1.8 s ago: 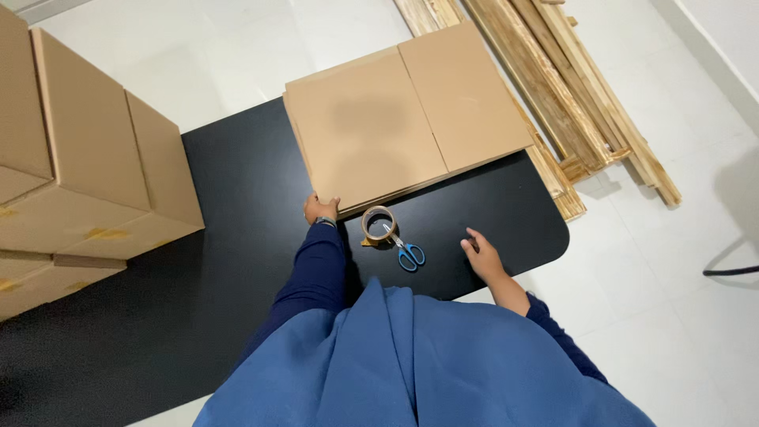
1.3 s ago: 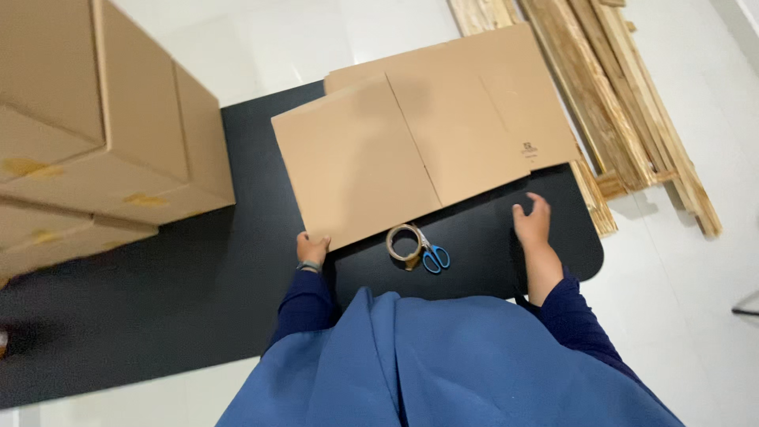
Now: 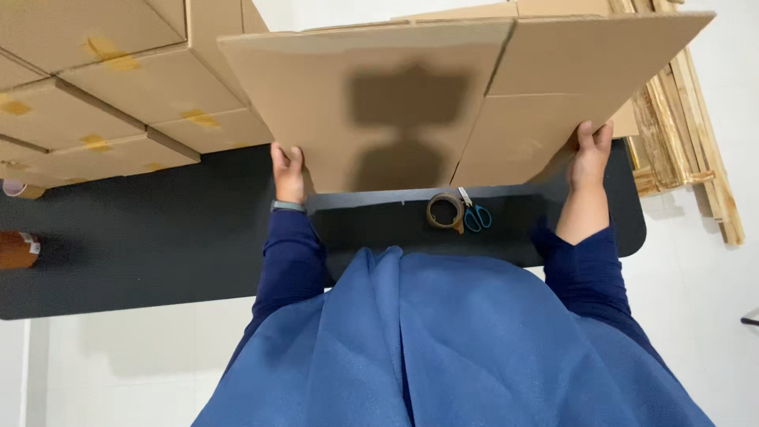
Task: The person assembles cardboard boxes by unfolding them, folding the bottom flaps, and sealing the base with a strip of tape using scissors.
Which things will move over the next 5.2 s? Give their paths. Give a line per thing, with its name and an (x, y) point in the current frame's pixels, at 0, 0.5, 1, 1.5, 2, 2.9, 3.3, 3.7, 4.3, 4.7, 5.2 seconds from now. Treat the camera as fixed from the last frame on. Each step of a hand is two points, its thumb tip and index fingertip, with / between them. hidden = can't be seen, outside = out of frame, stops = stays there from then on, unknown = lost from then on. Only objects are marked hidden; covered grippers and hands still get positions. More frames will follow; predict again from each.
brown cardboard box: (451, 104) (400, 127) (396, 138) (402, 137) (400, 137) (353, 137) (348, 143) (389, 158) (397, 139) (399, 130) (344, 152)
roll of brown packing tape: (445, 212) (445, 212) (445, 212) (445, 212) (438, 208) (533, 203) (544, 204) (534, 209) stops
blue-handled scissors: (473, 212) (473, 212) (473, 212) (473, 212) (473, 212) (566, 222) (574, 225) stops
left hand: (299, 146)/(284, 137) (254, 183)/(251, 178) (262, 177)/(240, 169) (273, 165)/(251, 158) (273, 165)/(249, 157) (258, 172)/(235, 164) (253, 180)/(238, 178) (260, 190)/(247, 190) (276, 169)/(236, 163) (286, 162)/(243, 150) (272, 215)/(234, 194)
right hand: (582, 114)/(600, 105) (547, 106)/(558, 93) (527, 113)/(543, 95) (507, 156)/(536, 147) (422, 226)/(437, 191) (513, 217)/(551, 189) (517, 219)/(557, 192) (544, 149)/(561, 131) (554, 120)/(565, 102) (549, 121)/(555, 103) (471, 130)/(468, 113)

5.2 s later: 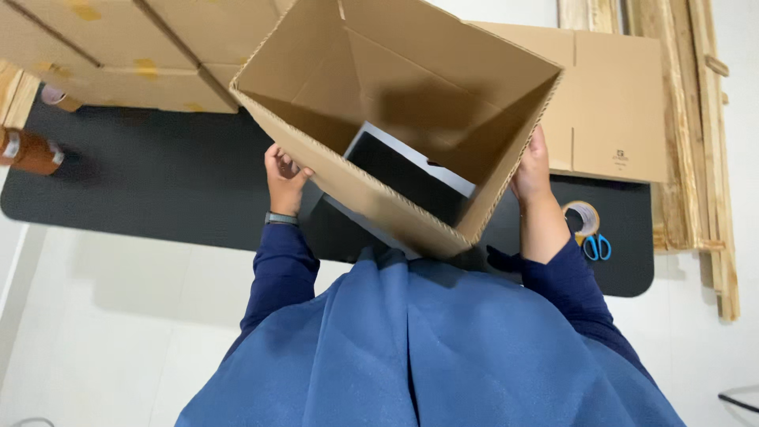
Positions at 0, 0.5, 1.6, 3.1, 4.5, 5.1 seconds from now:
brown cardboard box: (401, 125) (347, 151) (332, 136) (340, 133) (348, 136) (358, 139)
left hand: (317, 169)/(284, 142) (262, 217)/(222, 189) (237, 190)/(210, 177) (248, 182)/(219, 160) (254, 199)/(274, 170) (248, 206)/(264, 195)
right hand: (527, 131)/(527, 116) (469, 109)/(460, 79) (433, 69)/(427, 27) (435, 136)/(442, 106) (477, 90)/(436, 71) (456, 27)/(454, 5)

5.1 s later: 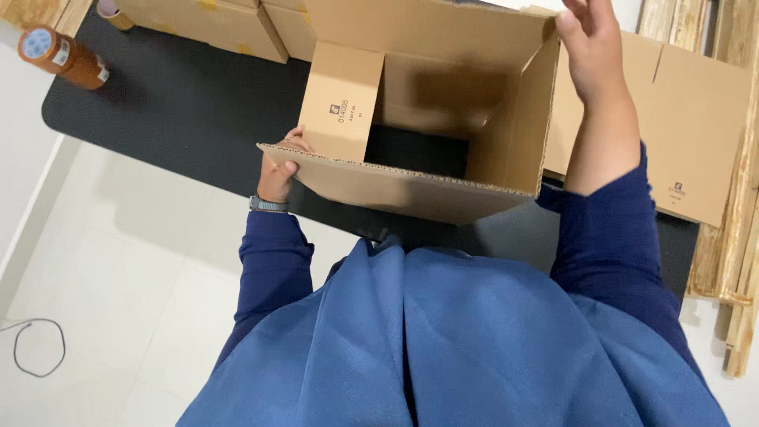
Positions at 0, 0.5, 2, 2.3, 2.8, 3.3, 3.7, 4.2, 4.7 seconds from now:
brown cardboard box: (421, 113) (415, 105) (411, 102) (406, 104) (407, 98) stops
left hand: (292, 161)/(308, 153) (295, 161)/(308, 152) (316, 133)/(269, 103) (314, 129)/(301, 105) (397, 168)/(397, 136) (394, 164)/(396, 135) (396, 152)/(391, 126) (430, 129)/(421, 92) (415, 133)/(410, 94)
right hand: (563, 7)/outside outside (496, 135)/(521, 121) (496, 125)/(513, 107) (498, 123)/(515, 105) (495, 12)/outside (484, 84)/(479, 84) (485, 105)/(480, 94) (502, 176)/(506, 151)

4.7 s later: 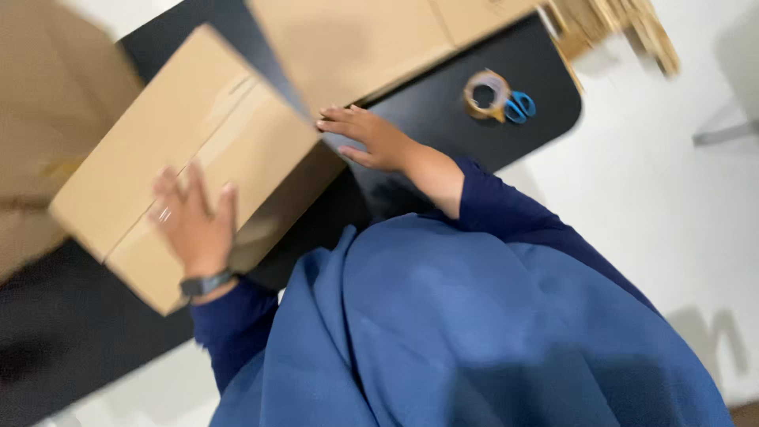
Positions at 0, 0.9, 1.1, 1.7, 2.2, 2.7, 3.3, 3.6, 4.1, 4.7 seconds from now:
brown cardboard box: (196, 172) (237, 164) (225, 174) (182, 192) (219, 145) (239, 159) (220, 173) (216, 154) (185, 172) (171, 171)
roll of brown packing tape: (486, 95) (477, 82) (420, 50) (186, 156) (225, 128) (198, 157) (186, 172) (194, 142) (167, 142) (141, 143)
blue-handled scissors: (516, 106) (516, 106) (516, 106) (516, 106) (516, 106) (507, 97) (475, 44) (350, 22) (192, 88) (204, 70)
left hand: (234, 190)/(196, 164) (243, 191)/(205, 167) (249, 191)/(212, 170) (209, 177)/(141, 166) (247, 165)/(220, 138) (204, 189)/(168, 174) (199, 207)/(162, 193) (219, 171)/(191, 164) (208, 163)/(176, 154) (183, 166)/(165, 163)
right hand: (342, 143)/(322, 123) (468, 101)/(468, 99) (422, 79)/(421, 73) (233, 155)/(222, 156) (422, 62)/(420, 34) (493, 121)/(513, 95) (470, 67)/(477, 42) (367, 55)/(360, 17) (219, 105)/(191, 79) (184, 104)/(162, 89)

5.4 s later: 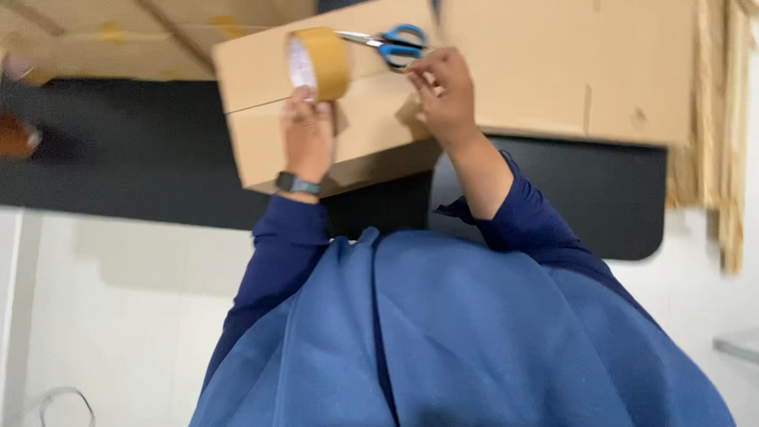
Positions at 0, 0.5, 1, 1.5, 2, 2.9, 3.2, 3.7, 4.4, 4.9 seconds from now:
brown cardboard box: (326, 97) (376, 84) (376, 88) (340, 100) stops
roll of brown packing tape: (318, 64) (336, 63) (338, 69) (342, 71) (322, 98) (331, 102) (332, 104) (330, 103) (331, 115) (331, 115)
small scrap of brown tape: (412, 71) (500, 164) (514, 160) hidden hidden (488, 173) stops
left hand: (322, 107)/(314, 94) (334, 104)/(326, 93) (333, 109)/(328, 97) (339, 109)/(323, 95) (305, 98)/(291, 70) (338, 127)/(307, 95) (349, 133)/(327, 106) (345, 131)/(322, 103) (335, 126)/(315, 118) (335, 125)/(315, 120)
right hand: (411, 75)/(411, 73) (496, 165)/(497, 171) (519, 176)/(515, 157) (382, 105)/(388, 51) (338, 135)/(324, 69) (355, 103)/(348, 70) (330, 113)/(352, 100) (361, 95)/(363, 99) (379, 90)/(377, 91) (372, 115)/(361, 112)

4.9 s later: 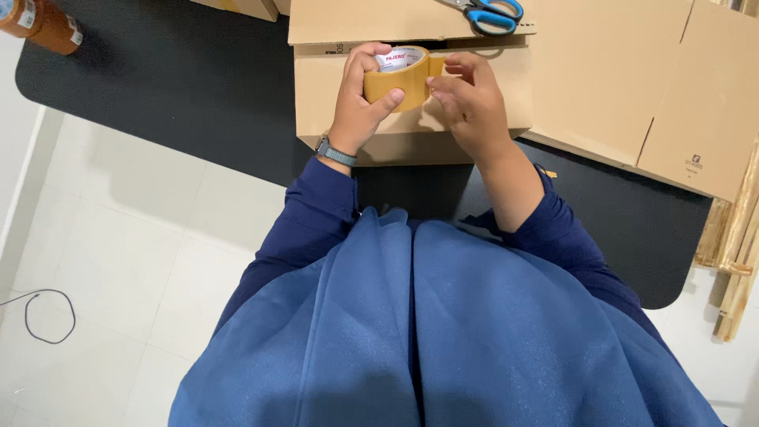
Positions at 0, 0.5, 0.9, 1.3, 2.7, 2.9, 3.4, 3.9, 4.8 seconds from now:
left hand: (400, 89)/(379, 80) (407, 96)/(382, 82) (414, 102)/(388, 86) (413, 103)/(389, 87) (396, 86)/(375, 78) (398, 88)/(376, 78) (392, 84)/(372, 78) (404, 91)/(381, 78) (372, 88)/(368, 50)
right hand: (439, 88)/(430, 82) (430, 84)/(443, 85) (438, 89)/(449, 96) (440, 94)/(454, 91) (433, 90)/(438, 88) (437, 87)/(440, 88) (445, 94)/(457, 89) (431, 85)/(456, 66) (437, 76)/(439, 78)

